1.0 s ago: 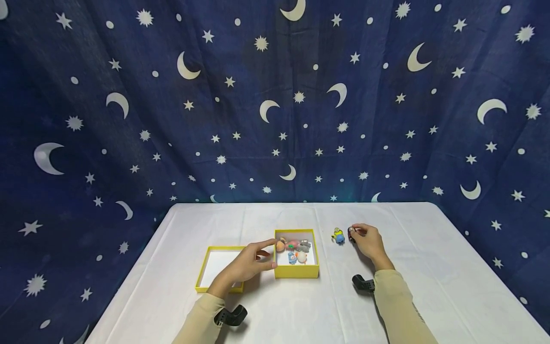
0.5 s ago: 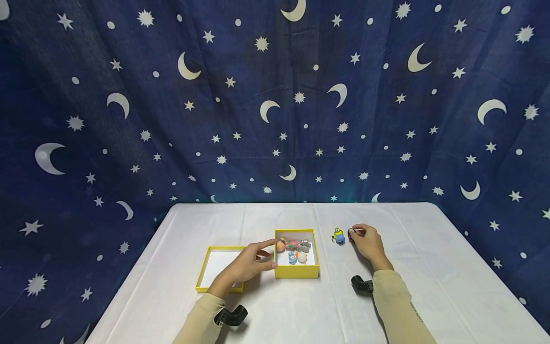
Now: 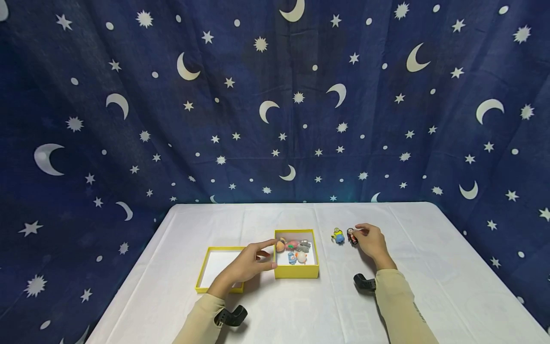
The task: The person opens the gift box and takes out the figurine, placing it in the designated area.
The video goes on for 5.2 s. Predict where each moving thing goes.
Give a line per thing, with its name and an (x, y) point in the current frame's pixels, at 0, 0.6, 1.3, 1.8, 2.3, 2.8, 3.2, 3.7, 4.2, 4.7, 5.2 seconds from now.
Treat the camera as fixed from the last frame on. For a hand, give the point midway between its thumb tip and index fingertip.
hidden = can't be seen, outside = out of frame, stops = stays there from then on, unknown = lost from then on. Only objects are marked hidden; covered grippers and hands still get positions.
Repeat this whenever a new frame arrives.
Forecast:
light blue figurine: (292, 257) (292, 257) (292, 257) (292, 257) (292, 257) (292, 257) (292, 257) (292, 257) (292, 257) (294, 259) (294, 246)
right hand: (358, 231) (358, 221) (334, 221) (321, 226) (305, 236) (294, 246) (293, 252) (290, 256) (294, 261) (295, 264) (296, 246)

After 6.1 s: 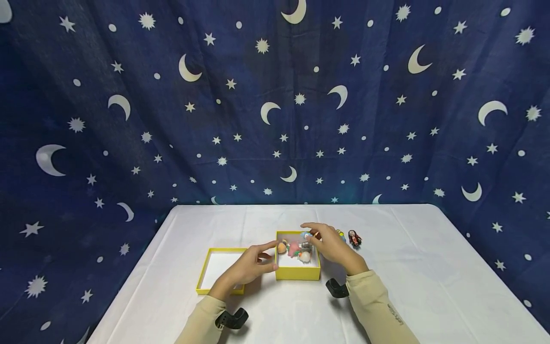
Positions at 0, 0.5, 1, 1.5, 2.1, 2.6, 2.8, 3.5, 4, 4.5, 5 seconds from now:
light blue figurine: (308, 236) (314, 232) (324, 224) (344, 217) (357, 218) (364, 220) (364, 222) (366, 227) (368, 233) stops
right hand: (305, 233) (314, 233) (322, 225) (342, 215) (357, 216) (363, 219) (363, 219) (366, 228) (369, 232) stops

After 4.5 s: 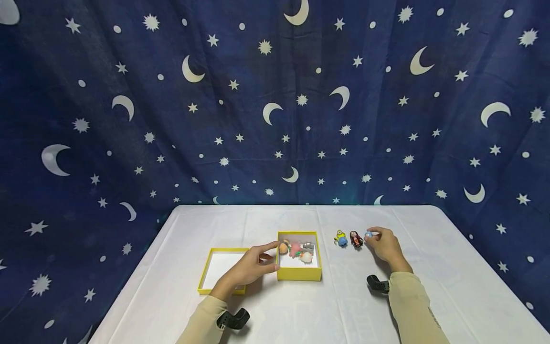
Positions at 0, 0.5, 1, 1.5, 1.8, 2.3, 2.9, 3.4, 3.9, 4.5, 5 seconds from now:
right hand: (371, 236) (371, 237) (369, 238) (369, 237) (370, 237) (372, 234) (366, 227) (351, 225) (333, 226) (310, 240) (307, 252)

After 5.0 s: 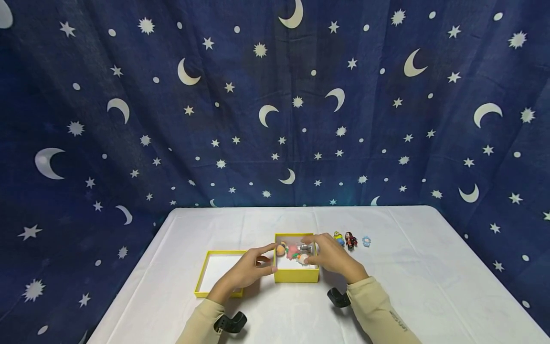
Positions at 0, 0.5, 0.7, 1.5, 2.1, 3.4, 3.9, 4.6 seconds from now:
white and peach figurine: (302, 259) (302, 259) (302, 259) (303, 260) (303, 260) (311, 239) (318, 233) (332, 224)
right hand: (304, 254) (303, 256) (303, 256) (305, 262) (305, 261) (311, 240) (318, 233) (332, 224)

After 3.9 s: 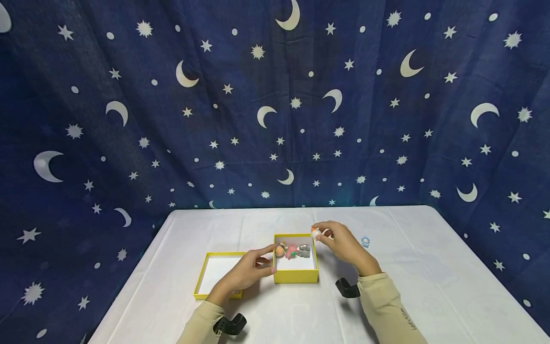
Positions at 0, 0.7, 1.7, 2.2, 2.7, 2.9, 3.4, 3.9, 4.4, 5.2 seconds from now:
white and peach figurine: (316, 233) (331, 224) (355, 227) (367, 226) (374, 228) (377, 229) (376, 236) stops
right hand: (316, 234) (330, 225) (357, 226) (369, 226) (376, 228) (378, 230) (379, 236) (379, 240) stops

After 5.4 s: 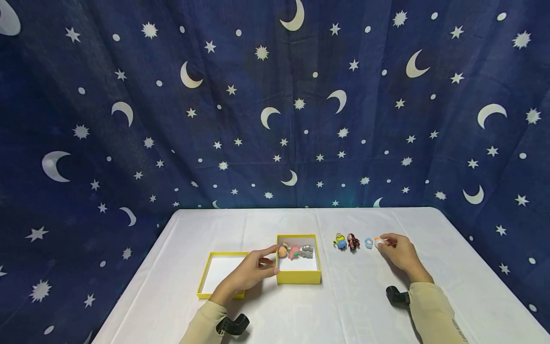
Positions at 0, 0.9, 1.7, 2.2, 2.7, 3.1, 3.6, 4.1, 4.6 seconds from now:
right hand: (385, 243) (381, 228) (357, 230) (346, 235) (332, 240) (319, 243) (309, 245) (304, 251) (295, 254)

